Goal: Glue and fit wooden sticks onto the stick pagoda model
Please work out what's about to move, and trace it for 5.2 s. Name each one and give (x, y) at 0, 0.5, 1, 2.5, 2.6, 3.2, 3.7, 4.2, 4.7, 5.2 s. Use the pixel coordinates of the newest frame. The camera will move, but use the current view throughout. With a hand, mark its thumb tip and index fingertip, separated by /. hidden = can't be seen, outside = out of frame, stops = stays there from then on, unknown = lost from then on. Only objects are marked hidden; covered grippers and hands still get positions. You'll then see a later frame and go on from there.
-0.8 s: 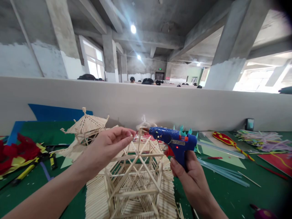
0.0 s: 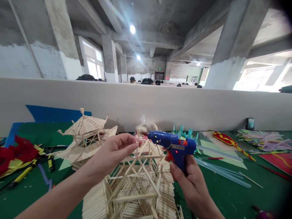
blue hot glue gun: (177, 145) (177, 145) (176, 144) (175, 147) (175, 146) (188, 137) (203, 178) (202, 181) stops
short wooden stick piece: (138, 141) (138, 141) (138, 141) (138, 143) (138, 142) (136, 144) (133, 153) (144, 161) (143, 139) (139, 133)
left hand: (139, 144)/(137, 148) (140, 144)/(137, 150) (139, 144)/(136, 150) (140, 144)/(137, 149) (140, 145)/(136, 150) (138, 144)/(135, 149) (131, 156)/(129, 161) (145, 157)/(145, 163) (136, 147)/(136, 150) (139, 140)/(140, 141)
right hand: (173, 163)/(171, 152) (173, 161)/(170, 153) (173, 162)/(170, 154) (173, 164)/(170, 158) (173, 163)/(170, 156) (187, 152)/(186, 149) (205, 183)/(209, 189) (145, 173)/(141, 156) (144, 145)/(143, 137) (142, 137)/(140, 131)

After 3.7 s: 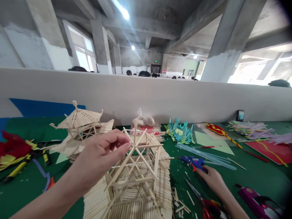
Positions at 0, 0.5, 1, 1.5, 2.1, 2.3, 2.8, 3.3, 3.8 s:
short wooden stick piece: (130, 142) (141, 148) (140, 129) (135, 124) stops
left hand: (129, 145)/(127, 150) (142, 145)/(142, 150) (132, 137)/(133, 140) (136, 130)/(137, 132) (137, 131)/(136, 134) (137, 130)/(136, 133) stops
right hand: (197, 168)/(200, 173) (142, 159)/(138, 144) (141, 135)/(139, 127) (139, 128)/(136, 121) (138, 129)/(136, 118) (139, 129)/(139, 118) (138, 125)/(138, 120) stops

